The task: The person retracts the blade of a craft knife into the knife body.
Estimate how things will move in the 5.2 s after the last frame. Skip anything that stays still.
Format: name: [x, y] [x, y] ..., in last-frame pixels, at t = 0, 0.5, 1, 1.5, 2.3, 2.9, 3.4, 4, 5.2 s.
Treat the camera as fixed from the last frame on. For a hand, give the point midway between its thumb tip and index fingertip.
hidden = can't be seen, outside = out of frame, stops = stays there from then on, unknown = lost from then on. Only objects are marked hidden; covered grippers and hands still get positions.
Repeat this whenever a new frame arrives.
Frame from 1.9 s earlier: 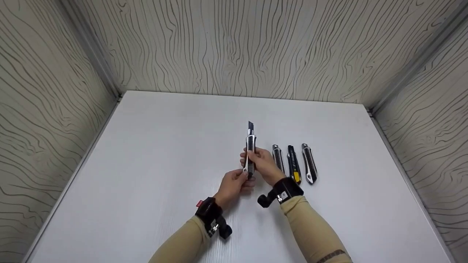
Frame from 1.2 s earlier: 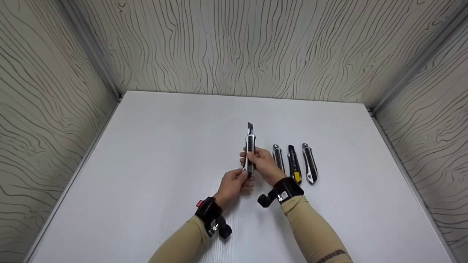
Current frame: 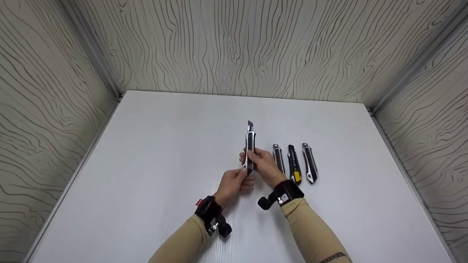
silver and black craft knife: [249, 150] [249, 152] [249, 152] [249, 152] [249, 152] [248, 152] [249, 152] [248, 153] [259, 158]
left hand: [255, 178] [255, 180] [255, 179] [255, 180] [255, 180] [254, 181] [255, 180] [254, 181] [265, 186]
right hand: [251, 157] [251, 159] [251, 160] [251, 161] [251, 162] [250, 162] [250, 163] [250, 164] [264, 168]

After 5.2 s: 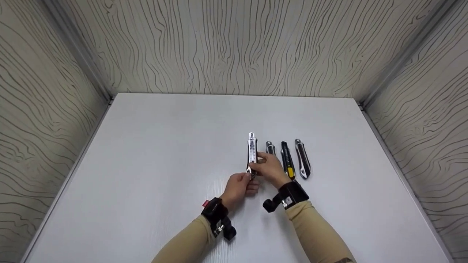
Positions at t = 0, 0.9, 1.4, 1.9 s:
left hand: [260, 183] [252, 182] [249, 180] [244, 177]

